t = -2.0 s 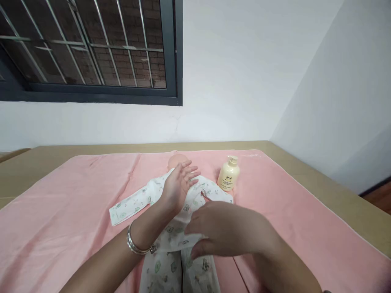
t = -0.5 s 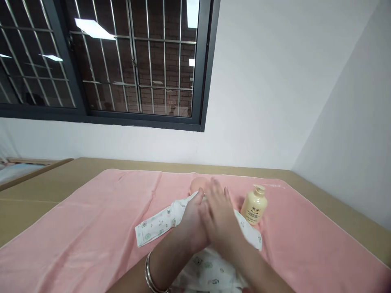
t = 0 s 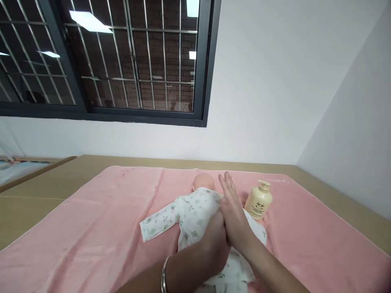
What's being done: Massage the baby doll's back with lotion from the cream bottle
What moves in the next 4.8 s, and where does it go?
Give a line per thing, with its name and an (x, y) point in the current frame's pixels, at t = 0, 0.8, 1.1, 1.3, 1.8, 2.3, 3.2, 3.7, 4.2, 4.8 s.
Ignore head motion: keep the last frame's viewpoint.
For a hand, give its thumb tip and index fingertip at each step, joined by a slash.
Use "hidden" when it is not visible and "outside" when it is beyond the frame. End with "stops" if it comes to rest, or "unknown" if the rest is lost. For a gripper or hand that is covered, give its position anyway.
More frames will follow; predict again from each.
left hand: (223, 195)/(236, 194) (206, 197)/(206, 189) (205, 202)/(206, 195) (207, 205)/(209, 199) (202, 202)/(206, 198) (202, 205)/(205, 198) (200, 201)/(196, 192) (198, 199)/(198, 191) (199, 203)/(199, 194) (202, 206)/(202, 196)
right hand: (219, 197)/(219, 175) (206, 236)/(201, 201) (209, 277)/(202, 219) (211, 254)/(201, 222) (211, 251)/(204, 212) (207, 238)/(205, 207) (207, 210)/(204, 197) (205, 211)/(203, 198) (208, 203)/(207, 193) (210, 198)/(209, 191)

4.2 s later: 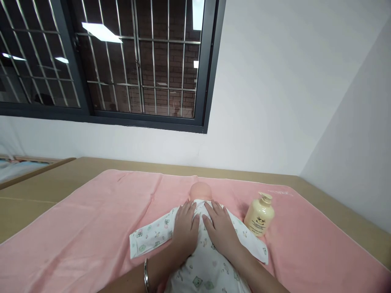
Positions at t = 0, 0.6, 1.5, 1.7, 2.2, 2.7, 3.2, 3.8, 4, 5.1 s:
right hand: (204, 214)/(204, 203) (206, 209)/(206, 201) (206, 213)/(208, 202) (206, 212)/(209, 200) (206, 217)/(208, 203) (206, 219)/(206, 206) (205, 227)/(206, 211) (201, 223)/(204, 205) (202, 224)/(205, 202) (205, 234)/(198, 220)

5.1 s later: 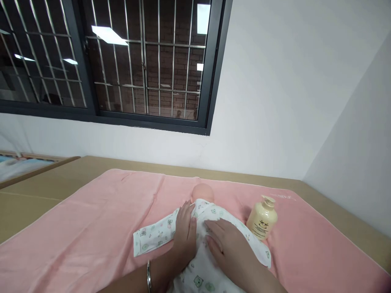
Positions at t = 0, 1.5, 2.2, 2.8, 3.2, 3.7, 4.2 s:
right hand: (208, 235)/(202, 222) (203, 253)/(196, 238) (205, 248)/(199, 240) (203, 252)/(198, 240) (193, 260)/(197, 240) (199, 254)/(197, 241) (203, 259)/(198, 244)

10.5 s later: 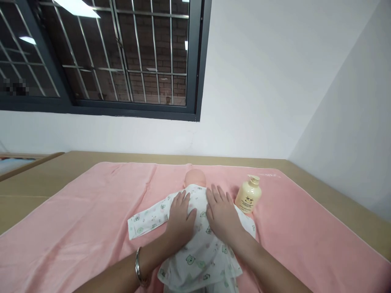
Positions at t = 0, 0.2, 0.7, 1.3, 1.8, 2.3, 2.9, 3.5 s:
left hand: (191, 207)/(190, 193) (190, 205)/(189, 191) (191, 203)/(190, 190) (227, 168)/(239, 172) (230, 182)/(240, 187) unknown
right hand: (210, 204)/(208, 190) (206, 204)/(201, 191) (201, 211)/(200, 194) (256, 182)/(249, 171) (249, 178)/(245, 178) (235, 168)/(229, 174) (207, 194)/(210, 210) (214, 197)/(216, 214)

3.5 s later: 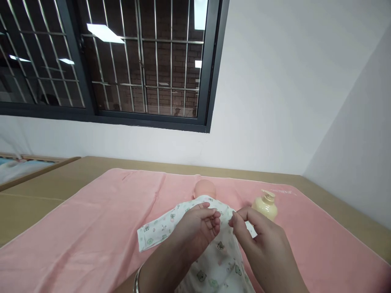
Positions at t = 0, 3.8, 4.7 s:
left hand: (215, 210)/(209, 202) (192, 198)/(200, 183) (225, 237)/(235, 218)
right hand: (233, 214)/(237, 233) outside/(201, 221) (234, 246)/(238, 194)

